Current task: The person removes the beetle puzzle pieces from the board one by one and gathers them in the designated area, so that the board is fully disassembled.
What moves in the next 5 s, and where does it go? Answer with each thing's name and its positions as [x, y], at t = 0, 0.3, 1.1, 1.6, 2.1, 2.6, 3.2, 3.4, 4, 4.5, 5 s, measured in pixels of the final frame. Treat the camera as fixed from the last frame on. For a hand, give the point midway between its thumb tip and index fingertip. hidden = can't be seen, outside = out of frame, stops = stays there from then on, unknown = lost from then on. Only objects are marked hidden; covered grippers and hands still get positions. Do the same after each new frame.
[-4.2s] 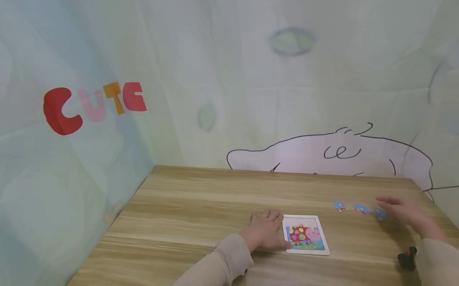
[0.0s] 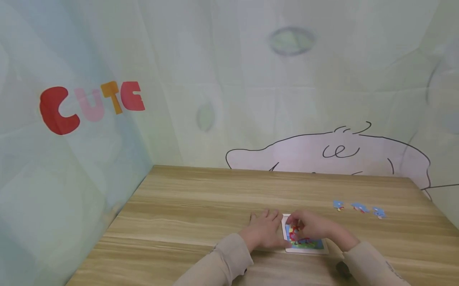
blue, yellow and red puzzle piece: [290, 230] [290, 230] [292, 230] [292, 230] [293, 229] [297, 223] [319, 216] [328, 218] [341, 225] [344, 227] [345, 228]
right hand: [280, 231] [281, 232] [283, 231] [284, 229] [284, 228] [288, 223] [309, 218] [317, 220] [331, 225] [335, 225] [335, 225]

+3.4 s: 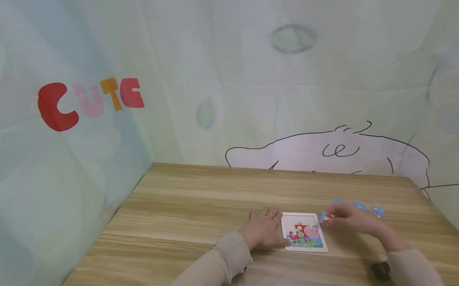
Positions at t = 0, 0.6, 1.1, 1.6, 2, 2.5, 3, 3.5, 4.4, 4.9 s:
blue, yellow and red puzzle piece: [327, 217] [340, 224] [343, 226] [344, 226] [344, 227] [344, 227] [344, 229] hidden hidden hidden
right hand: [316, 219] [330, 223] [334, 224] [334, 224] [333, 224] [332, 222] [322, 218] [308, 220] [289, 227] [287, 229]

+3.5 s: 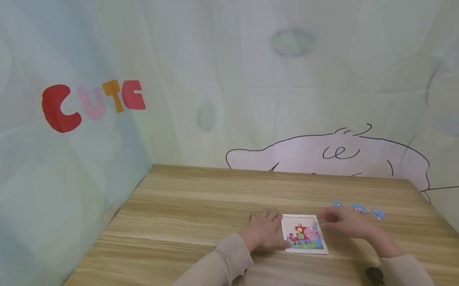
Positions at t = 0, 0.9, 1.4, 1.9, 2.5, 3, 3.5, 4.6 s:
right hand: [308, 221] [289, 229] [287, 231] [288, 231] [290, 231] [290, 230] [292, 227] [291, 225]

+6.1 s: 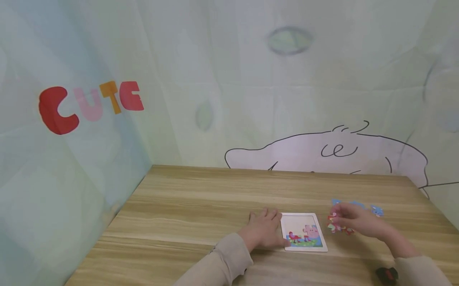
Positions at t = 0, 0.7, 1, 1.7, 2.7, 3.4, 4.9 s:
red spotted puzzle piece: [334, 222] [353, 226] [359, 226] [366, 229] stops
right hand: [321, 217] [340, 217] [347, 218] [351, 222] [351, 223] [350, 223] [322, 210]

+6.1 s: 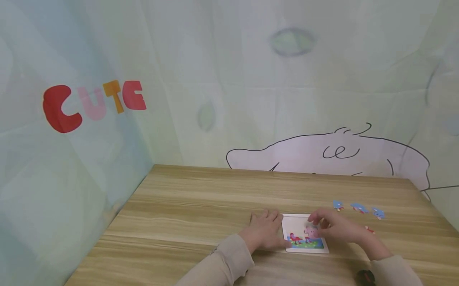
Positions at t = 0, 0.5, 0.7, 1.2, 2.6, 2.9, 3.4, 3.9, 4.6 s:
pink puzzle piece: [312, 232] [312, 232] [311, 232] [312, 232] [313, 232] [314, 231] [317, 229] [334, 224] [361, 222]
right hand: [300, 226] [299, 231] [299, 231] [299, 233] [302, 231] [305, 230] [310, 226] [325, 220] [350, 216]

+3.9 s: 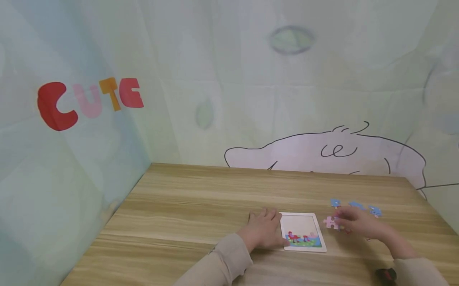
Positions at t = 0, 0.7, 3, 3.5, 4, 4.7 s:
pink puzzle piece: [332, 222] [358, 220] [386, 232] [386, 233] [386, 234] hidden
right hand: [323, 219] [348, 215] [374, 227] unknown

